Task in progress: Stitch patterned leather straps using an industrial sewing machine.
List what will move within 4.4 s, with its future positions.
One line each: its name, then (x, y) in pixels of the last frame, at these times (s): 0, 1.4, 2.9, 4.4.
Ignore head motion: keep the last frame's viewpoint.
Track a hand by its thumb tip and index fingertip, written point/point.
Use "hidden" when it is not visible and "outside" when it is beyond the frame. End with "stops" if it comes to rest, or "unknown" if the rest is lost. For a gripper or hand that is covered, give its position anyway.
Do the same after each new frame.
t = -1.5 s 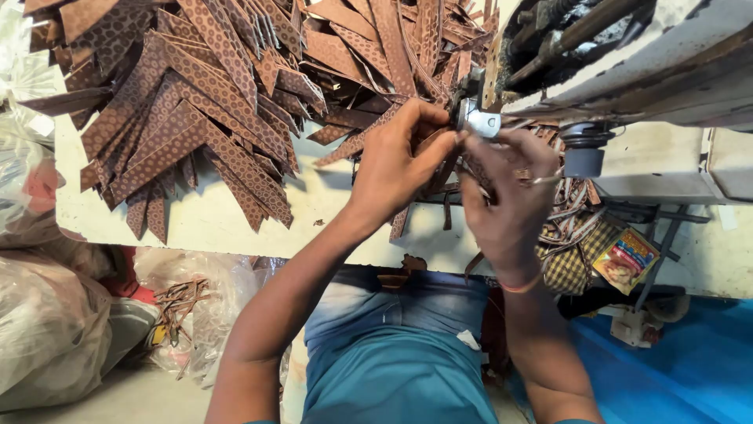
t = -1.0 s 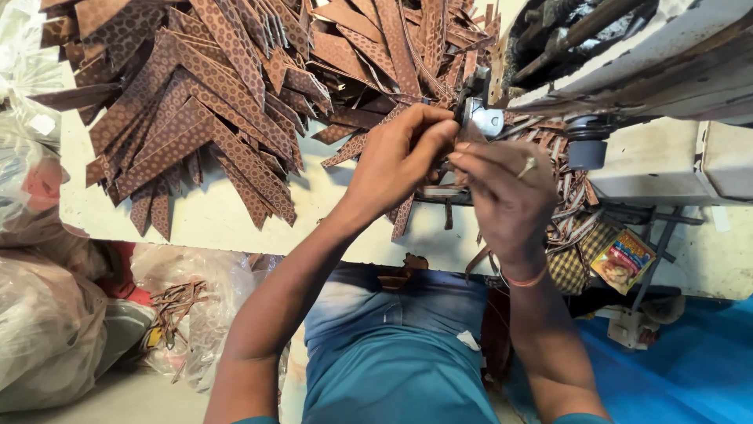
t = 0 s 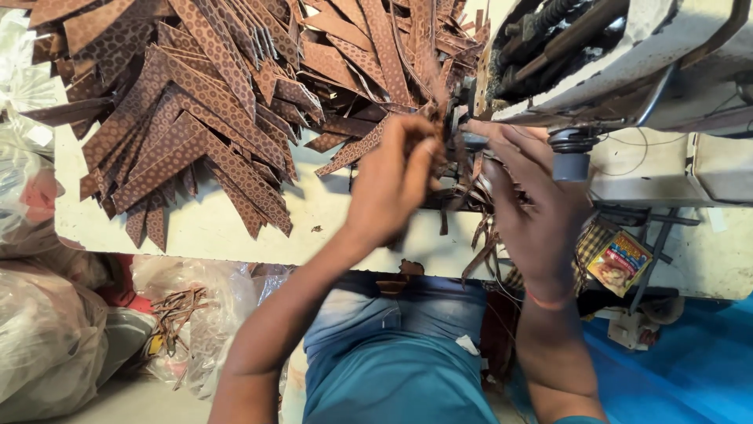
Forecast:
brown patterned V-shaped leather strap: (438, 118) (421, 130) (411, 74) (400, 73)
left hand: (431, 145)/(429, 130) (441, 159)/(438, 131) (402, 83)/(382, 62) (324, 143)/(323, 118)
right hand: (490, 159)/(493, 141) (488, 138)/(471, 121) unknown

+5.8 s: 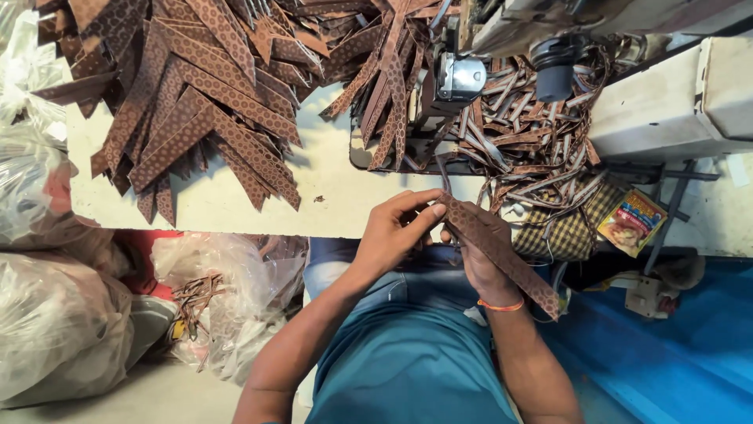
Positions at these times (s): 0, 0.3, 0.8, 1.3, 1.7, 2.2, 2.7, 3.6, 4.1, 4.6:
brown patterned V-shaped leather strap: (471, 226) (468, 226) (451, 204) (455, 237) (457, 243) (458, 247) (459, 246) (462, 255) (437, 223) (458, 173)
thin brown leather strip: (447, 206) (443, 215) (431, 218) (447, 222) (449, 226) (450, 228) (448, 227) (452, 215) (437, 202) (451, 141)
left hand: (437, 210)/(441, 195) (434, 210)/(438, 197) (419, 193)/(422, 179) (437, 232)/(443, 216) (437, 237)/(442, 220) (443, 236)/(447, 225) (439, 235)/(444, 217) (446, 245)/(434, 239) (430, 216)/(419, 204) (447, 151)/(425, 133)
right hand: (457, 222)/(448, 206) (444, 226)/(439, 211) (454, 267)/(444, 250) (459, 212)/(459, 202) (464, 214)/(459, 204) (463, 214)/(461, 203) (461, 209)/(474, 197) (462, 190)/(480, 180) (445, 224)/(445, 212) (452, 185)/(459, 130)

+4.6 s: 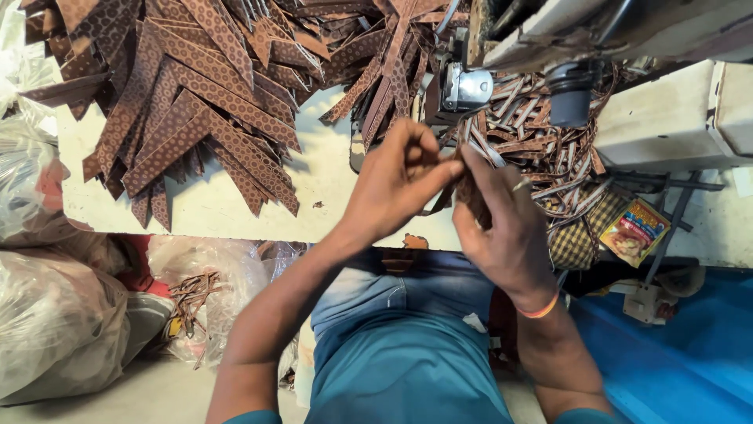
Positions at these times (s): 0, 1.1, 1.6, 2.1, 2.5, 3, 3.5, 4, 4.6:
brown patterned V-shaped leather strap: (464, 183) (466, 123) (464, 120) (443, 104) (437, 108) (435, 82) (438, 79) (443, 93) (431, 84)
thin brown leather strip: (459, 155) (442, 89) (442, 86) (443, 103) (443, 118) (451, 89) (452, 95) hidden hidden
left hand: (454, 165)/(431, 146) (441, 96)/(432, 88) (442, 93)/(431, 84) (427, 94)/(433, 77) (445, 96)/(435, 79) (443, 90)/(439, 43) (444, 95)/(442, 39) (426, 95)/(427, 74) (447, 131)/(442, 100)
right hand: (459, 200)/(468, 146) (459, 137)/(459, 86) (457, 136)/(459, 86) (464, 99)/(461, 83) (452, 127)/(448, 115) (471, 95)/(464, 72) (476, 91)/(472, 67) (450, 149)/(458, 114) (489, 116)/(472, 82)

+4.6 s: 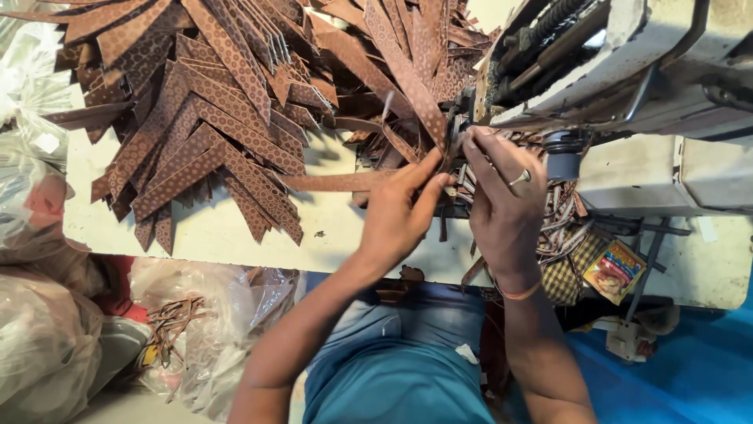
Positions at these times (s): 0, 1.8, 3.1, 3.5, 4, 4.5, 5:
brown patterned V-shaped leather strap: (428, 135) (431, 84) (401, 121) stops
brown patterned V-shaped leather strap: (218, 150) (218, 150) (218, 150) (203, 159) (246, 209) (455, 273) (447, 254)
thin brown leather strip: hidden hidden (448, 239) (451, 241) (448, 243) (436, 242) (426, 251)
left hand: (444, 181)/(440, 152) (416, 91)/(408, 83) (282, 208)/(279, 193) (211, 185)/(198, 180) (226, 230)/(216, 216) (429, 269)/(435, 253) (419, 249)/(426, 239)

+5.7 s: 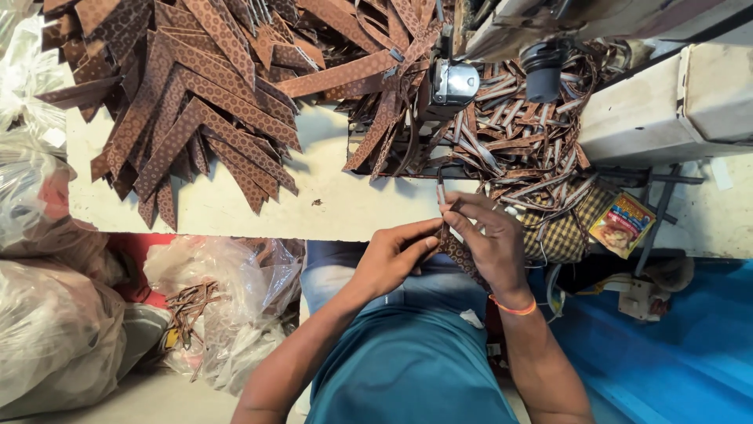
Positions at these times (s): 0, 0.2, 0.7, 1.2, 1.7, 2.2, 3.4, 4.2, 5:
brown patterned V-shaped leather strap: (456, 247) (456, 250) (456, 252) (458, 253) (456, 244) (461, 164) (455, 108) (434, 86) (427, 80)
thin brown leather strip: (444, 212) (443, 211) (447, 214) (449, 214) (442, 197) (463, 105) (440, 63) (436, 107) (438, 101)
left hand: (434, 243)/(444, 223) (439, 246)/(441, 225) (440, 249)/(441, 229) (437, 243)/(434, 235) (436, 232)/(429, 223) (449, 145)/(437, 128) (435, 73)/(421, 63) (438, 79)/(423, 61) (435, 76)/(428, 38)
right hand: (449, 218)/(446, 206) (449, 221)/(445, 210) (450, 220)/(452, 210) (452, 206)/(470, 192) (454, 199)/(467, 179) (454, 176)/(466, 134) (446, 105)/(456, 58) (436, 113)/(433, 104) (468, 88)/(454, 63)

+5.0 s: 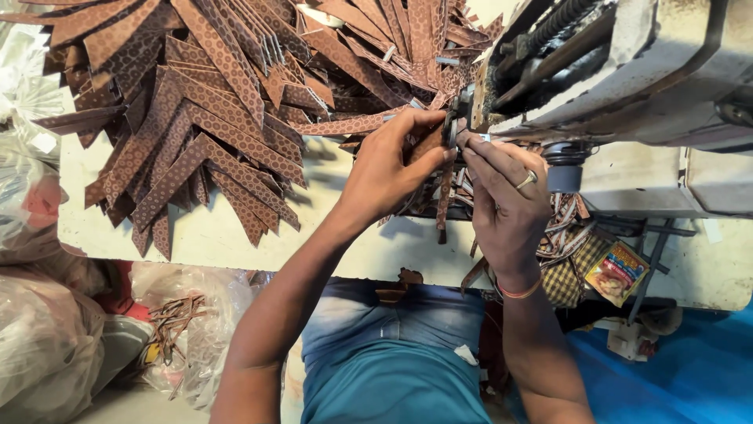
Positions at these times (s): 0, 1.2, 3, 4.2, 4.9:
brown patterned V-shaped leather strap: (433, 141) (428, 126) (447, 74) (414, 125) (414, 125)
brown patterned V-shaped leather strap: (206, 145) (206, 145) (206, 145) (206, 145) (221, 207)
thin brown leather strip: hidden hidden hidden (440, 254) (440, 276)
left hand: (445, 151)/(439, 113) (430, 142)/(430, 131) (435, 62)/(425, 64) (437, 261)/(443, 254) (209, 227)/(196, 209)
right hand: (477, 167)/(466, 147) (471, 178)/(463, 163) unknown

